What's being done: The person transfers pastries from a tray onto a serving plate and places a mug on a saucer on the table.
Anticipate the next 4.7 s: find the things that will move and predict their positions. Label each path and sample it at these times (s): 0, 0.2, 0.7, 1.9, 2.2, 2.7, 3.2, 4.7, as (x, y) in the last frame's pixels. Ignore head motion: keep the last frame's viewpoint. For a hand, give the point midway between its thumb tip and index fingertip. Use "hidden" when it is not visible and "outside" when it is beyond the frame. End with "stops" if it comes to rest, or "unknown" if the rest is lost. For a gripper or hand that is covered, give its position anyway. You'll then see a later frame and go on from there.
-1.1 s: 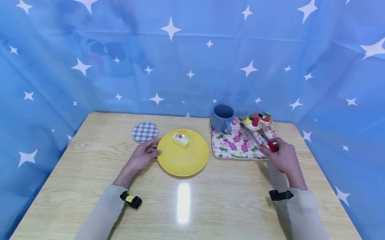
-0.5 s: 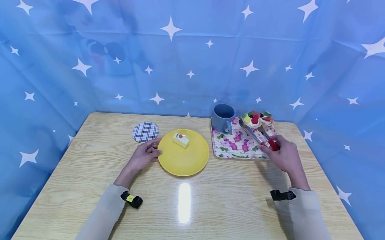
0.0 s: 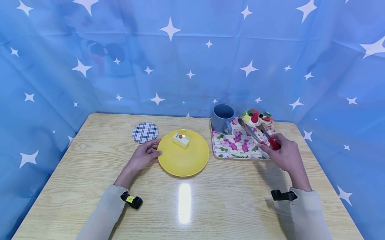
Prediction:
metal tongs with red handles: (265, 137) (266, 138) (265, 138) (259, 139) (255, 140) (249, 142) (242, 144) (224, 148)
cream cupcake with red and yellow fruit: (251, 120) (252, 120) (251, 119) (243, 119) (238, 120) (232, 122) (225, 124) (204, 130)
right hand: (270, 142) (270, 141) (270, 141) (263, 142) (260, 143) (253, 145) (247, 147) (228, 152)

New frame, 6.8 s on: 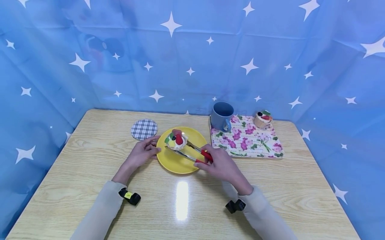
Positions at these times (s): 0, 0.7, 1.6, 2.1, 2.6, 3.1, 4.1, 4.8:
metal tongs with red handles: (198, 155) (194, 157) (196, 158) (200, 160) (206, 161) (214, 159) (227, 144) (237, 139)
right hand: (202, 160) (199, 162) (201, 163) (205, 165) (211, 167) (219, 164) (232, 150) (241, 144)

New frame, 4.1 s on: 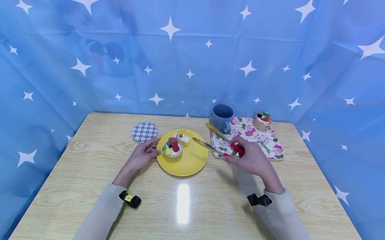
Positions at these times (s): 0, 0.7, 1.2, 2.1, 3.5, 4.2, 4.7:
metal tongs with red handles: (226, 146) (237, 141) (246, 137) (256, 135) (267, 136) (273, 136) (276, 138)
right hand: (232, 152) (241, 145) (250, 140) (260, 138) (271, 138) (278, 138) (281, 139)

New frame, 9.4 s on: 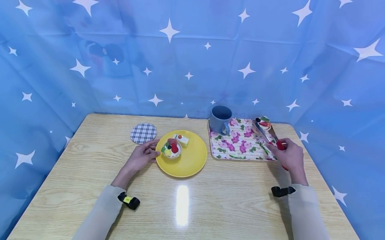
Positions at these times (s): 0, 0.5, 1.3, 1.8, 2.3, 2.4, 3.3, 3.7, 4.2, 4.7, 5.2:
metal tongs with red handles: (273, 141) (271, 140) (268, 140) (266, 140) (266, 139) (266, 139) (262, 138) (260, 139) (256, 140) (250, 142) (245, 143)
cupcake with berries and green leaf: (263, 124) (261, 124) (257, 122) (255, 122) (254, 121) (254, 121) (248, 120) (245, 120) (239, 120) (233, 122) (227, 124)
right hand: (279, 143) (277, 142) (273, 142) (272, 142) (271, 142) (272, 142) (267, 141) (265, 142) (260, 143) (255, 145) (249, 146)

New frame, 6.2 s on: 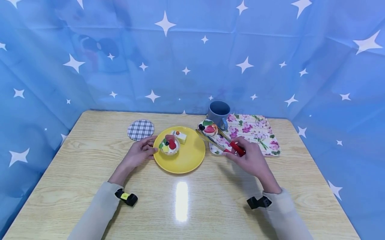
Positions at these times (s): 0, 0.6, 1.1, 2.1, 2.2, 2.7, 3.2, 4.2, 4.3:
metal tongs with red handles: (229, 146) (222, 150) (217, 155) (216, 158) (216, 158) (219, 157) (222, 154) (238, 142) (241, 142)
cupcake with berries and green leaf: (209, 129) (201, 135) (194, 142) (191, 146) stops
right hand: (232, 149) (225, 154) (219, 159) (218, 163) (218, 163) (222, 162) (225, 158) (242, 145) (244, 145)

